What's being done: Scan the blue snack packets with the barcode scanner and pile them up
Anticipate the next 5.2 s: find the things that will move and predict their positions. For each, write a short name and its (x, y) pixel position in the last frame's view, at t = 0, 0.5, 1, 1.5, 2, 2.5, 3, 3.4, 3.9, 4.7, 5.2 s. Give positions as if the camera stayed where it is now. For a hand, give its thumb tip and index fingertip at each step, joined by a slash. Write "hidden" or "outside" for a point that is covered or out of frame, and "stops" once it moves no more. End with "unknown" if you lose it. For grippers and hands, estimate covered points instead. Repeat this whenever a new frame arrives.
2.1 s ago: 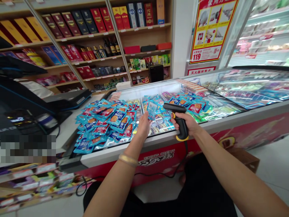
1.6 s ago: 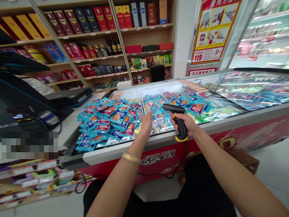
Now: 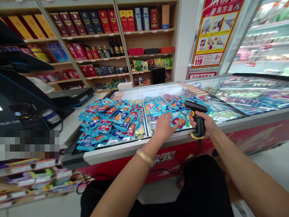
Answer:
black and yellow barcode scanner: (198, 118) (198, 119) (185, 121) (184, 121) (176, 121) (160, 121) (172, 117) (197, 113) (195, 114) (180, 124) (178, 124)
blue snack packet: (179, 122) (172, 113) (161, 109) (162, 109) (144, 106) (106, 107) hidden hidden hidden hidden hidden
blue snack packet: hidden hidden hidden hidden hidden hidden hidden (176, 104) (176, 111) (151, 112) (152, 113)
left hand: (178, 124)/(172, 114) (172, 116)/(171, 116) (158, 111)/(158, 120) (159, 111)/(160, 120) (146, 108)/(146, 102) (121, 107)/(119, 106) (137, 106)/(133, 98) (178, 108)/(171, 99) (175, 114)/(177, 109) (153, 114)/(152, 113) (153, 114)/(153, 113)
right hand: (194, 112)/(191, 115) (193, 112)/(190, 115) (179, 116)/(177, 118) (178, 116)/(177, 119) (171, 115)/(170, 118) (154, 115)/(154, 118) (168, 111)/(167, 114) (193, 107)/(192, 110) (191, 107)/(189, 110) (174, 118)/(174, 121) (170, 122)/(173, 124)

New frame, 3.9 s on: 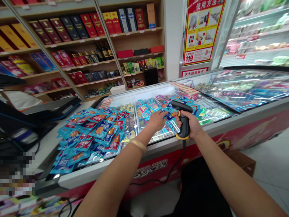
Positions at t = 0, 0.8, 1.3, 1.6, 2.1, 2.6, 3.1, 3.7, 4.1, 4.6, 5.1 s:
black and yellow barcode scanner: (183, 118) (168, 131) (165, 132) (164, 130) (150, 131) (155, 127) (175, 120) (172, 126) (173, 125) (173, 123) (145, 127)
blue snack packet: (166, 115) (138, 120) (139, 120) (137, 117) (88, 114) hidden hidden hidden hidden hidden hidden
blue snack packet: hidden hidden hidden hidden hidden hidden (159, 121) (148, 116) (149, 113) (148, 114) (90, 114)
left hand: (165, 118)/(168, 112) (140, 122)/(140, 120) (140, 121)/(140, 120) (135, 117)/(139, 117) (100, 112)/(99, 108) (112, 114)/(109, 107) (162, 126)/(155, 118) (141, 116)/(146, 121) (144, 118)/(145, 124) (144, 118)/(149, 122) (94, 116)/(97, 111)
right hand: (179, 111)/(178, 114) (160, 127)/(162, 129) (157, 130)/(160, 132) (156, 126)/(157, 128) (142, 125)/(143, 128) (148, 121)/(149, 124) (170, 114)/(170, 117) (165, 119)/(164, 122) (166, 118)/(165, 121) (167, 117)/(167, 120) (139, 121)/(139, 124)

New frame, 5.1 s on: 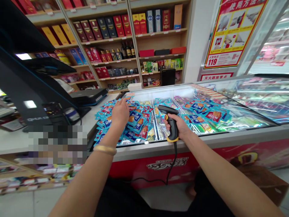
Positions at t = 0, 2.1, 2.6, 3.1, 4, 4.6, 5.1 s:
black and yellow barcode scanner: (172, 121) (198, 123) (197, 122) (171, 126) (205, 120) (202, 124) (198, 127)
blue snack packet: hidden (171, 111) (143, 108) (115, 106) hidden hidden hidden
blue snack packet with red label: hidden (186, 124) (186, 124) (186, 124) (186, 125) (175, 114) (169, 112)
left hand: (127, 105)/(128, 101) (166, 109)/(169, 113) unknown
right hand: (166, 114)/(166, 118) (193, 116)/(190, 119) (191, 116)/(189, 119) (165, 120)/(164, 123) (201, 114)/(199, 116) (197, 118)/(194, 121) (191, 122)/(191, 126)

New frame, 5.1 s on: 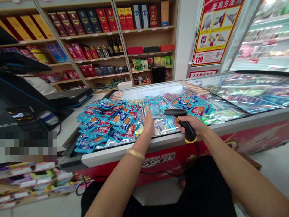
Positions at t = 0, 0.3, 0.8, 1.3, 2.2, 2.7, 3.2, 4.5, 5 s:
black and yellow barcode scanner: (183, 123) (183, 122) (168, 122) (155, 122) (167, 118) (213, 107) (207, 108) (207, 113) (200, 115)
blue snack packet with red label: (154, 110) (154, 110) (106, 107) (91, 123) (89, 122) hidden hidden hidden hidden
bunch of blue snack packets: (193, 106) (193, 106) (193, 106) (193, 106) (193, 106) (194, 104) (188, 112) (179, 124) (177, 117)
left hand: (148, 108)/(154, 109) (149, 109)/(156, 110) (110, 110)/(105, 103) (98, 122)/(92, 121) (129, 113)/(127, 102) (191, 98)/(187, 92) (194, 103)/(193, 101) (192, 113)/(193, 109) (183, 141)/(185, 125)
right hand: (176, 118)/(177, 122) (177, 117)/(176, 121) (162, 116)/(161, 119) (149, 118)/(148, 121) (161, 112)/(160, 116) (208, 101)/(208, 104) (202, 101)/(202, 104) (204, 105)/(203, 109) (198, 106)/(197, 111)

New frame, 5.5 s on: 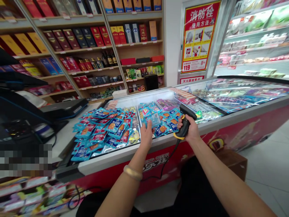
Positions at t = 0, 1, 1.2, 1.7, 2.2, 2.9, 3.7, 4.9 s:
black and yellow barcode scanner: (186, 121) (161, 130) (161, 129) (143, 133) (140, 132) (140, 132) (145, 131) (167, 129)
blue snack packet with red label: (162, 130) (142, 121) (143, 120) (105, 129) hidden hidden hidden hidden
right hand: (184, 113)/(183, 118) (155, 125)/(156, 128) (155, 125)/(156, 128) (137, 129)/(138, 131) (133, 128)/(135, 130) (134, 128)/(135, 131) (141, 126)/(141, 129) (161, 125)/(161, 128)

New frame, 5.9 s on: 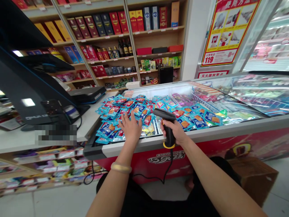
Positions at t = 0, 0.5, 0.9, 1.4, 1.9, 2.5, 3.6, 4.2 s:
black and yellow barcode scanner: (168, 125) (191, 121) (203, 120) (203, 120) (202, 120) (192, 123) (171, 123) (203, 118)
blue snack packet: (128, 121) (133, 125) (133, 125) (133, 125) (133, 125) (133, 125) hidden hidden
blue snack packet: hidden hidden (177, 113) (176, 114) (168, 110) (168, 111) (129, 120) (131, 118)
left hand: (140, 119)/(132, 111) (171, 124)/(166, 112) (185, 129)/(178, 117) (183, 127)/(178, 120) (165, 112)/(166, 120) (167, 112)/(169, 118) (142, 122)/(137, 112) (180, 118)/(174, 110)
right hand: (162, 121)/(162, 124) (187, 116)/(185, 118) (200, 114)/(196, 116) (199, 114)/(196, 116) (198, 114)/(195, 117) (186, 118)/(185, 121) (166, 118)/(166, 121) (198, 111)/(196, 114)

